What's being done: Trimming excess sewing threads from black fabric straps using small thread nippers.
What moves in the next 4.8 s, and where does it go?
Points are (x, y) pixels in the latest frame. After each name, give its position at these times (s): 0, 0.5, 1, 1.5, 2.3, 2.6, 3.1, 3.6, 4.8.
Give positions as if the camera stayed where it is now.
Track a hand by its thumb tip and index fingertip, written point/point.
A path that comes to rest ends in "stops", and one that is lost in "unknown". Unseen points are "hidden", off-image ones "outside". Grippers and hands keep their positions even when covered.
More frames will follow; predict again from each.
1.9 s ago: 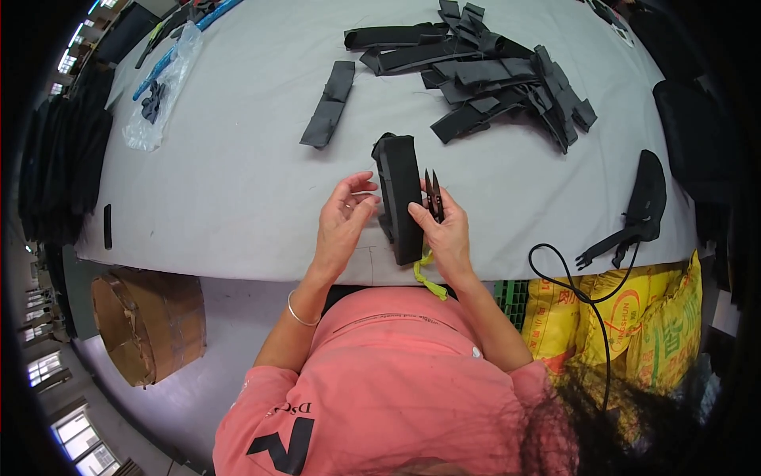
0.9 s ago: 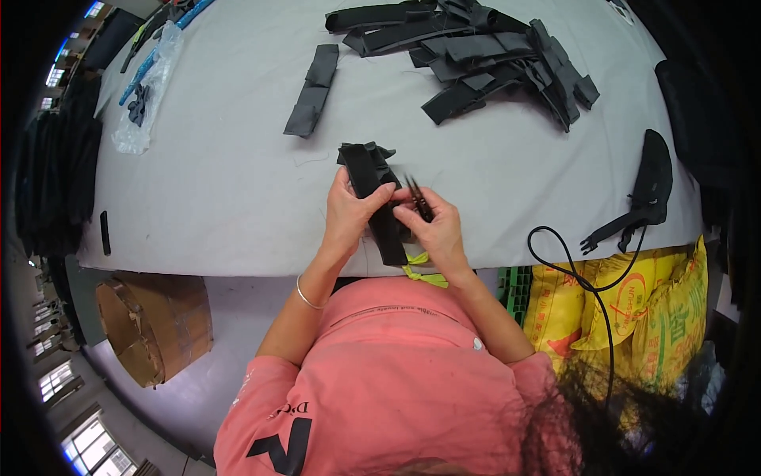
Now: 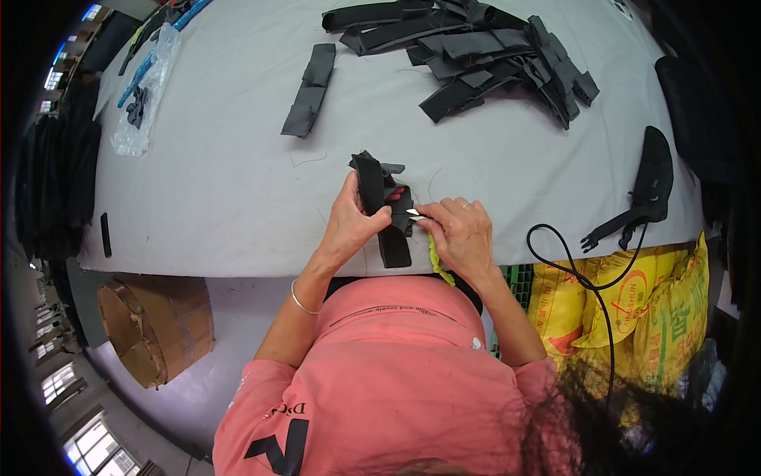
thread nippers with yellow cord: (422, 217) (419, 215) (418, 215) (418, 214) (416, 212) (406, 213) hidden hidden (444, 194)
black fabric strap: (383, 208) (382, 209) (382, 210) (382, 209) (380, 209) (380, 209) (379, 210) (379, 209) (349, 225)
left hand: (386, 209)/(378, 179) (385, 209)/(378, 179) (386, 206)/(379, 178) (385, 207)/(379, 178) (381, 208)/(376, 181) (380, 208)/(377, 180) (379, 211)/(375, 183) (375, 212)/(376, 178) (341, 225)/(351, 186)
right hand: (422, 221)/(424, 210) (421, 221)/(421, 210) (424, 222)/(421, 211) (424, 218)/(424, 212) (421, 218)/(418, 209) (416, 215)/(406, 206) (415, 216)/(402, 208) (411, 217)/(401, 211) (434, 196)/(431, 181)

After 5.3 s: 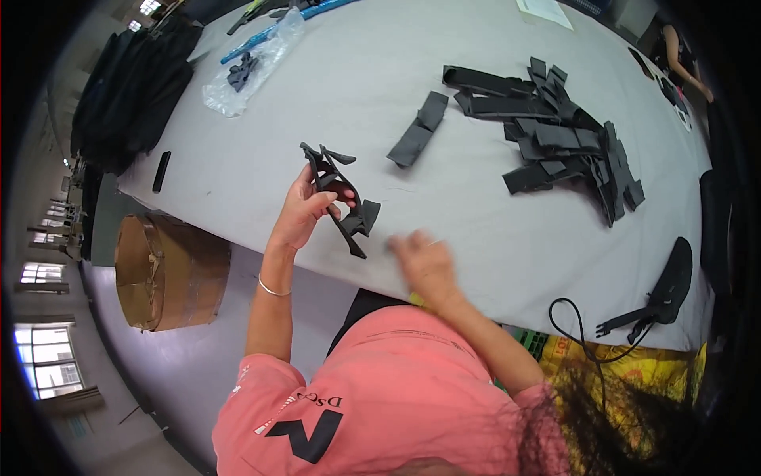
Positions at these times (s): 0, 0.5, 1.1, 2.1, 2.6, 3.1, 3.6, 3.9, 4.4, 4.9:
thread nippers with yellow cord: (481, 239) (460, 226) (486, 218) (444, 194) (447, 192) (445, 222) (451, 223) (455, 223) (459, 221) (489, 227)
black fabric strap: (338, 198) (297, 173) (263, 177) stops
black fabric strap: (419, 130) (419, 130) (427, 124) (409, 231) (413, 235) (417, 229) (421, 232) (424, 234) (427, 239) (434, 243)
left hand: (333, 191)/(334, 168) (304, 177)/(291, 152) (421, 137)/(408, 112) (408, 214)/(416, 222) (403, 222)/(421, 229) (399, 206)/(427, 219) (402, 209)/(429, 225) (404, 210)/(431, 226) (409, 214)/(433, 229) (417, 222)/(438, 240)
right hand: (407, 256)/(398, 243) (450, 228)/(443, 214) (480, 214)/(477, 207) (448, 202)/(444, 184) (449, 185)/(446, 176) (446, 228)/(446, 209) (455, 229)/(455, 210) (455, 230)/(457, 212) (456, 229)/(458, 212) (475, 220)/(478, 211)

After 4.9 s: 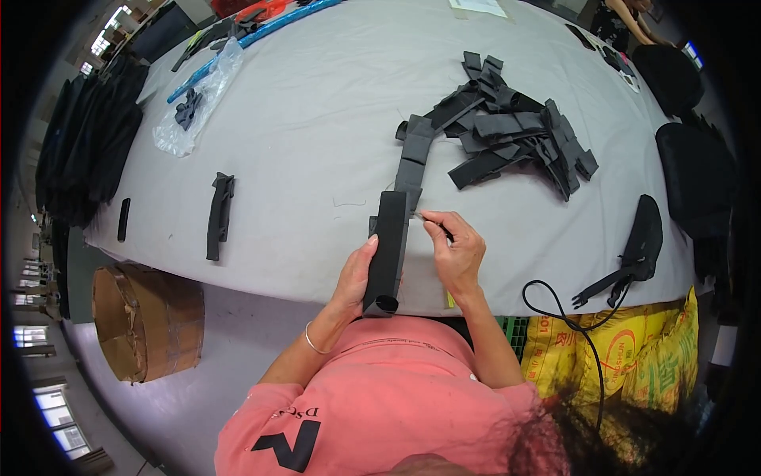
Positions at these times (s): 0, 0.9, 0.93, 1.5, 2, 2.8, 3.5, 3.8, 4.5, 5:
thread nippers with yellow cord: (440, 227) (412, 243) (410, 247) (409, 258) (421, 246) (423, 254) (423, 261) (432, 263) (442, 262) (420, 247)
black fabric strap: (386, 253) (379, 242) (380, 240) (385, 232) (386, 235) (376, 233) (381, 230) (394, 225) (382, 227) (388, 232)
left hand: (369, 235)/(393, 249) (357, 221)/(389, 232) (357, 219)/(389, 229) (364, 212)/(392, 219) (361, 213)/(391, 225) (351, 211)/(384, 217) (354, 204)/(388, 215) (391, 230)/(415, 224) (407, 263)/(404, 233) (406, 259)/(406, 247)
right hand: (425, 223)/(426, 214) (403, 244)/(406, 237) (401, 247)/(404, 239) (400, 259)/(408, 254) (410, 249)/(417, 244) (414, 258)/(416, 248) (404, 265)/(406, 256) (417, 262)/(415, 254) (420, 271)/(414, 255) (415, 259)/(409, 234)

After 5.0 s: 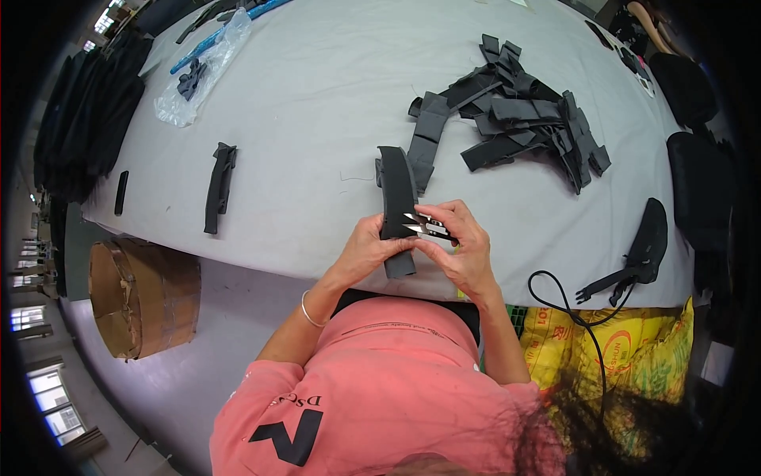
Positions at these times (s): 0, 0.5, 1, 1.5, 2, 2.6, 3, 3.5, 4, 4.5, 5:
thread nippers with yellow cord: (430, 227) (426, 231) (456, 217) (466, 211) (427, 231) (455, 232) (449, 228) (429, 236) stops
black fabric strap: (397, 209) (399, 212) (401, 223) (403, 232) (400, 232) (403, 231) (397, 225) (397, 233) (399, 237) (402, 228) (402, 229)
left hand: (414, 239)/(414, 226) (416, 242)/(417, 233) (409, 248)/(409, 241) (401, 238)/(399, 237) (400, 227)/(399, 225) (406, 235)/(402, 235) (398, 221)/(397, 221) (399, 228)/(399, 230) (402, 237)/(396, 238) (404, 244)/(394, 240) (398, 247)/(392, 238)
right hand: (425, 239)/(420, 213) (421, 241)/(418, 223) (437, 212)/(432, 209) (442, 199)/(444, 193) (423, 240)/(427, 222) (427, 225)/(429, 228) (437, 238)/(441, 221) (428, 244)/(431, 231) (432, 241)/(436, 234) (426, 233)/(431, 226) (427, 233)/(430, 227)

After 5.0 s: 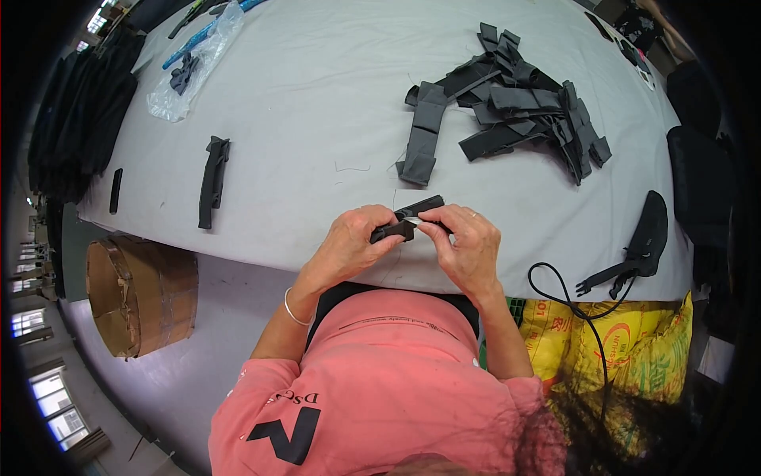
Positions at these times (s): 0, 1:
black fabric strap: (398, 220) (399, 185)
left hand: (395, 238)/(388, 230) (372, 217)/(371, 218)

